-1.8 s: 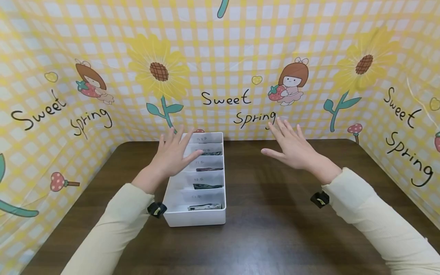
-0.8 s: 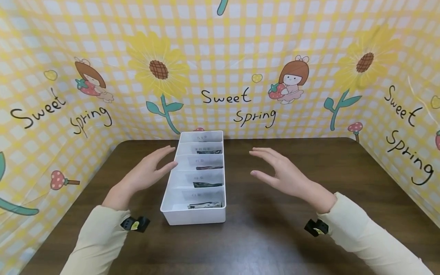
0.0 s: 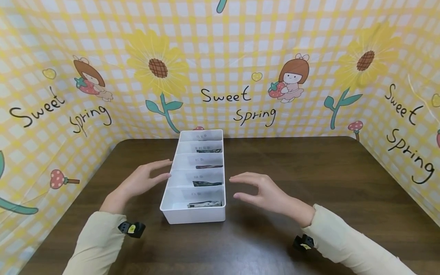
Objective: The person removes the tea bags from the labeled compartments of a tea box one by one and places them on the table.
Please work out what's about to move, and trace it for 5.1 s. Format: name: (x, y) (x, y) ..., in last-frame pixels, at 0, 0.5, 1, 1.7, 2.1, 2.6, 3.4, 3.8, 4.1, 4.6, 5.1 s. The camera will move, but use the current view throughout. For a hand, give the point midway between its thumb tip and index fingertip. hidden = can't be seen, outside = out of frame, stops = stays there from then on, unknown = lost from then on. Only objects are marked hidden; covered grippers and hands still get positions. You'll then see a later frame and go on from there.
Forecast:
white and black tea bag: (203, 204) (203, 204) (203, 204) (203, 204) (202, 204) (204, 202) (204, 203) (204, 204) (205, 202) (207, 196) (212, 192)
right hand: (225, 188) (218, 196) (213, 198) (209, 201) (209, 200) (209, 197) (209, 199) (210, 199) (211, 195) (215, 185) (220, 177)

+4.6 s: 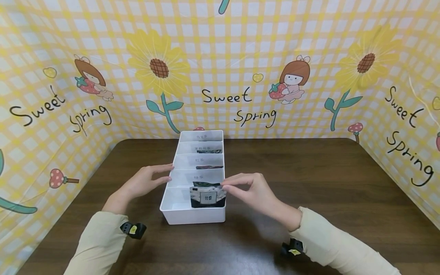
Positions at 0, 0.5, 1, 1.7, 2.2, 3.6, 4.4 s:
white and black tea bag: (208, 197) (212, 193) (223, 180) (237, 163) (242, 157) (240, 152) (238, 155)
right hand: (215, 186) (220, 178) (232, 168) (244, 152) (245, 147) (242, 141) (239, 143)

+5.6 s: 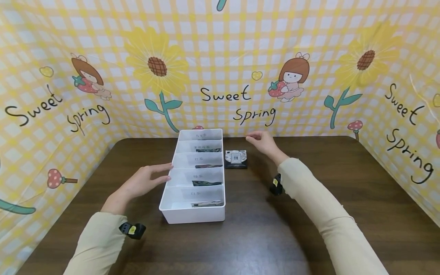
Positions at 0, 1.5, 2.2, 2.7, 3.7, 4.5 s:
white and black tea bag: (206, 204) (206, 204) (206, 204) (207, 204) (208, 199) (209, 191)
right hand: (238, 137) (217, 189) (214, 199) (214, 199) (215, 189) (218, 176)

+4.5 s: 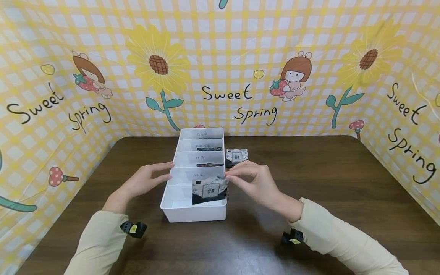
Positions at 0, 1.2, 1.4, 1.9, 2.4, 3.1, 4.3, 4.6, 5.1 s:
white and black tea bag: (210, 190) (225, 179) (229, 178) (236, 173) (241, 166) (251, 158) (263, 151) stops
right hand: (219, 175) (235, 164) (238, 163) (245, 158) (250, 153) (258, 145) (265, 139) stops

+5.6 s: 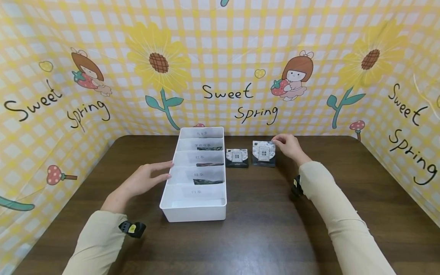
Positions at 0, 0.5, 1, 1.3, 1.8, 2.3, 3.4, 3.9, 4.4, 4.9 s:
right hand: (265, 141) (265, 142) (264, 144) (265, 143) (258, 142) (250, 146) (224, 174) (216, 179) (214, 180) (215, 175)

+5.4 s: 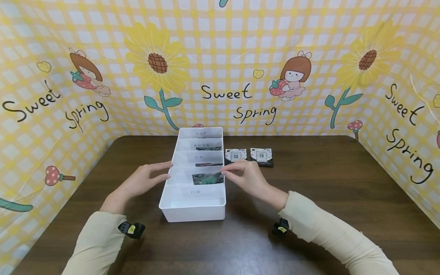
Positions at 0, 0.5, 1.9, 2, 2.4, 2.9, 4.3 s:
dark green tea bag: (208, 179) (209, 174) (234, 167) (237, 166) (244, 164) (254, 160) (280, 149)
right hand: (215, 172) (218, 165) (240, 152) (243, 151) (250, 149) (259, 145) (285, 137)

